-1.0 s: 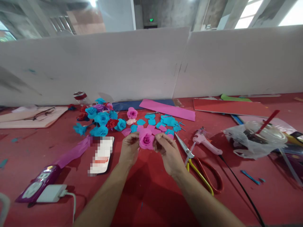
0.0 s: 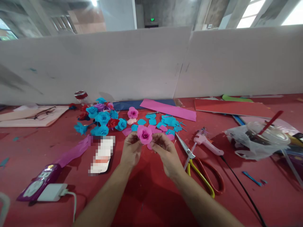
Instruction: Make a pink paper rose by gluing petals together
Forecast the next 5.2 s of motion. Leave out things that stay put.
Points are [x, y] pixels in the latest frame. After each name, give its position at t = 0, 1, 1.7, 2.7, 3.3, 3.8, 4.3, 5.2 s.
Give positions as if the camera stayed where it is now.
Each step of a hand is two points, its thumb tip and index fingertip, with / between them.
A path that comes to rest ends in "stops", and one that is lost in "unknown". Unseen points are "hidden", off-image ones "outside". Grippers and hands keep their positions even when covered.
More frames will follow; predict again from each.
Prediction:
pink paper rose: [145, 135] [145, 146] [144, 145] [141, 148] [145, 143] [144, 145] [144, 144] [148, 142]
left hand: [146, 140]/[140, 135] [144, 141]/[145, 141] unknown
right hand: [151, 142]/[152, 139] [149, 145]/[143, 144] [150, 146]/[143, 145] [148, 148]/[142, 150] [151, 146]/[145, 145] [150, 146]/[146, 148] [151, 146]/[144, 145] [153, 143]/[149, 131]

